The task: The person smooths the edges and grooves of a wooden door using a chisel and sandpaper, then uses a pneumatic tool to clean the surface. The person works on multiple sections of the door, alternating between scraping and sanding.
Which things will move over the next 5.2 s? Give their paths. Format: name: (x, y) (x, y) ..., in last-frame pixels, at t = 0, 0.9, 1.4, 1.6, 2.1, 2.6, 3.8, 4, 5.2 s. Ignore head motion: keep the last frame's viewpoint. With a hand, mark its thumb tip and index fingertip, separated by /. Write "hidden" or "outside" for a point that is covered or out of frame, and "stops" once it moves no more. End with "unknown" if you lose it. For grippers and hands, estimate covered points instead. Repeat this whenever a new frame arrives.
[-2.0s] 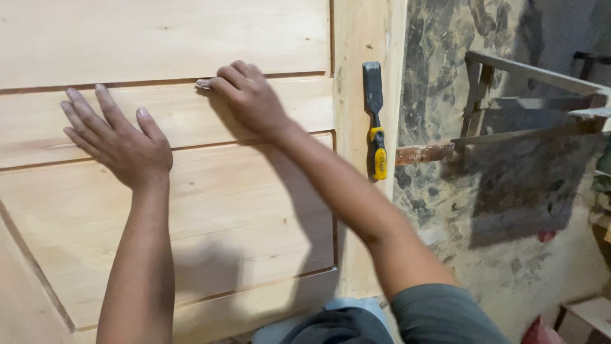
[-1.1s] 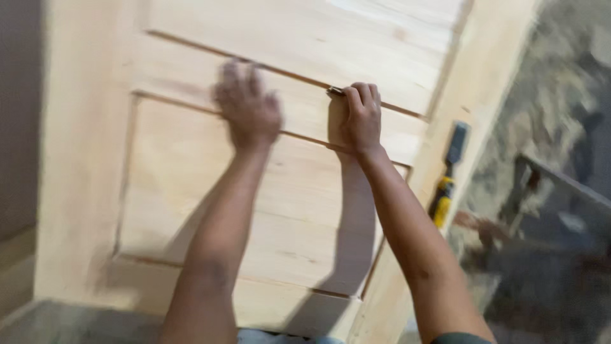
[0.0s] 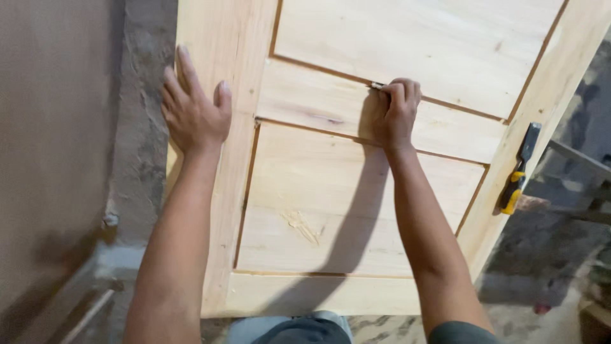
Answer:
folded reddish-brown sandpaper: (378, 87) (331, 73) (358, 82) (292, 67) (286, 65) (374, 118) (271, 123) (277, 122) (293, 86)
left hand: (221, 77)/(173, 36) (224, 82)/(178, 43) (225, 84)/(181, 47) (223, 84)/(177, 47) (224, 82)/(178, 45) (229, 78)/(181, 46) (238, 77)/(184, 32) (240, 82)/(189, 38) outside
right hand: (383, 83)/(385, 86) (329, 77)/(333, 73) (345, 76)/(352, 78) (306, 64)/(308, 62) (302, 65)/(304, 64) (381, 117)/(383, 119) (271, 130)/(274, 131) (278, 123)/(279, 124) (295, 82)/(299, 83)

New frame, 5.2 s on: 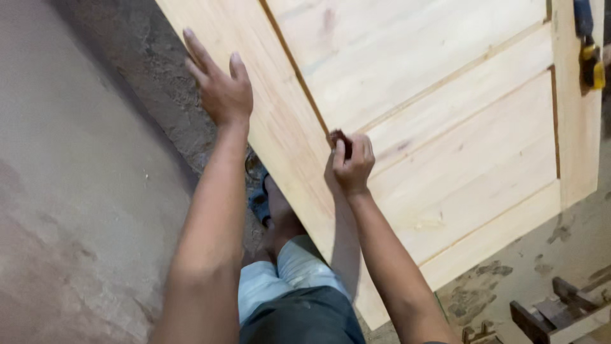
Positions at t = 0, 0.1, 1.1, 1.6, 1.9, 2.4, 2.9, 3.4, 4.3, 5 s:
folded reddish-brown sandpaper: (341, 141) (338, 139) (298, 91) (298, 90) (296, 87) (316, 104) (302, 94) (291, 65) (272, 43) (266, 55)
left hand: (231, 38)/(169, 7) (231, 47)/(173, 19) (231, 73)/(180, 46) (233, 71)/(182, 45) (234, 73)/(183, 50) (235, 78)/(187, 54) (239, 81)/(189, 57) (246, 80)/(198, 59) outside outside
right hand: (340, 138)/(343, 137) (335, 132)/(339, 132) (305, 104)/(313, 112) (301, 96)/(307, 106) (304, 100)/(308, 111) (322, 95)/(321, 94) (301, 100)/(310, 109) (289, 62)/(296, 72) (273, 58)/(274, 55) (255, 51)/(262, 53)

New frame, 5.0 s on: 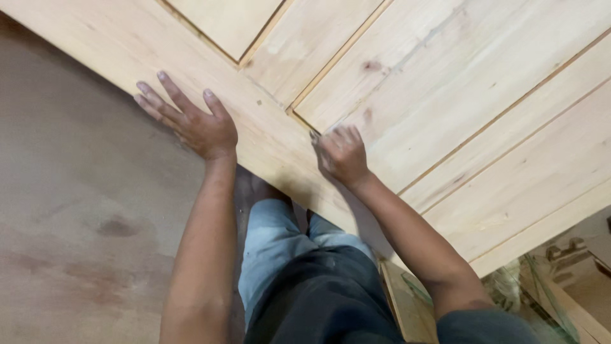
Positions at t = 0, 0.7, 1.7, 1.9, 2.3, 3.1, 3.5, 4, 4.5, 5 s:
folded reddish-brown sandpaper: (315, 138) (316, 123) (329, 77) (346, 70) (355, 74) (285, 59) (281, 59) (280, 64) (316, 50) (288, 52)
left hand: (205, 90)/(156, 72) (222, 90)/(170, 70) (213, 87)/(158, 68) (226, 114)/(174, 83) (215, 96)/(214, 56) outside outside outside outside outside
right hand: (305, 136)/(311, 138) (309, 117)/(313, 119) (326, 63)/(329, 72) (341, 60)/(344, 69) (350, 69)/(352, 79) (283, 54)/(285, 70) (279, 50)/(285, 63) (288, 45)/(293, 62) (318, 47)/(322, 59) (292, 32)/(296, 47)

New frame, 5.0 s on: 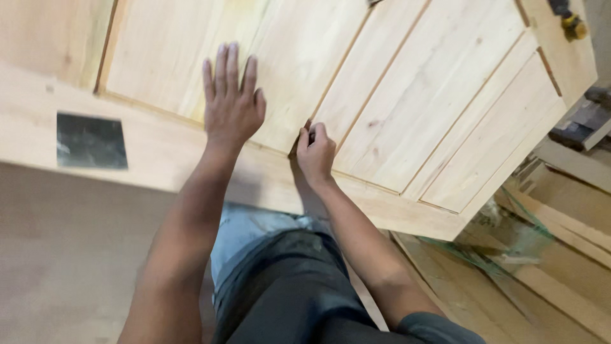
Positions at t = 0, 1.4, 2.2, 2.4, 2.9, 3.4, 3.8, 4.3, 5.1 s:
folded reddish-brown sandpaper: (308, 130) outside (356, 12) (330, 58) (337, 168) (340, 170) (332, 173) (325, 152) (259, 166)
dark metal scraper plate: (92, 141) (92, 141) (92, 141) (92, 141) (92, 141) (76, 112) (111, 121) (125, 118) (156, 117)
left hand: (258, 86)/(251, 51) (246, 89)/(235, 54) (250, 80)/(239, 44) (251, 73)/(238, 33) (171, 76)/(123, 31) (103, 109)/(6, 81) (113, 113)/(33, 90) (132, 123)/(80, 102) (154, 115)/(140, 82)
right hand: (307, 116)/(313, 125) outside (356, 0)/(359, 5) (326, 44)/(333, 49) (339, 154)/(341, 158) (344, 161)/(348, 161) (333, 162)/(336, 160) (324, 146)/(327, 141) (257, 156)/(261, 156)

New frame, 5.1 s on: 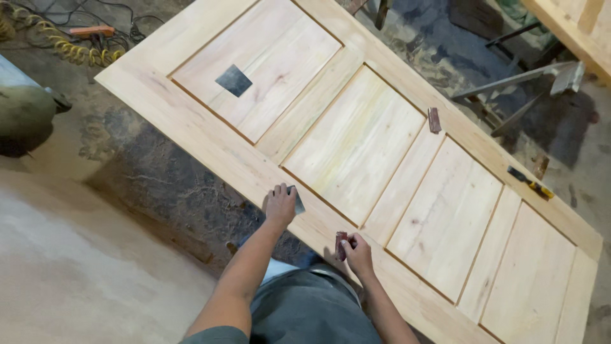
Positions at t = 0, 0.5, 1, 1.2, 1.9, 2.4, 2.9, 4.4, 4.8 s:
folded reddish-brown sandpaper: (341, 246) (334, 220) (262, 104) (254, 107) (224, 118) (193, 112) (164, 107) outside outside
dark metal scraper plate: (295, 201) (293, 207) (207, 203) (195, 213) (166, 185) (110, 133) (85, 117) hidden outside
dark metal scraper plate: (234, 81) (234, 81) (234, 81) (226, 85) (188, 110) (106, 127) (78, 112) hidden outside
left hand: (292, 202)/(294, 185) (289, 204)/(289, 194) (205, 195)/(198, 191) (188, 204)/(184, 201) (142, 178)/(150, 175) (93, 116)/(102, 116) (59, 99)/(67, 102) outside outside
right hand: (341, 236)/(343, 238) (329, 206)/(330, 207) (244, 85)/(257, 96) (222, 92)/(245, 80) (196, 101)/(197, 103) (114, 121)/(127, 122) (135, 78)/(132, 87) outside (64, 8)/(72, 15)

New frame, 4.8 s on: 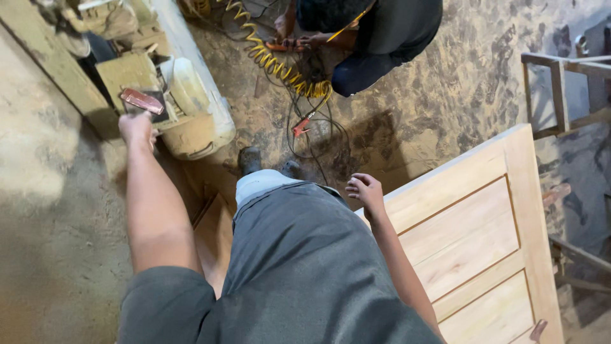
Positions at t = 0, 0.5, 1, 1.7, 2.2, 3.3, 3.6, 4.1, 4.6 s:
red air blow gun with yellow coiled hose: (301, 127) (301, 127) (301, 127) (301, 127) (300, 142) (358, 216) (355, 238) (358, 275) (371, 328)
left hand: (152, 95)/(136, 98) (239, 141)/(232, 141) (322, 140)/(310, 133) (314, 154)/(315, 147) (307, 138)/(312, 135) (323, 203)/(335, 200) (331, 204)/(329, 201) (342, 243)/(341, 238) (346, 231)/(344, 226)
right hand: (348, 170)/(345, 166) (374, 174)/(374, 170) (389, 200)/(414, 199) (349, 228)/(367, 228) (323, 238)/(342, 236) (371, 203)/(365, 203) (370, 230)/(363, 224) (364, 264)/(358, 258) (380, 332)/(377, 325)

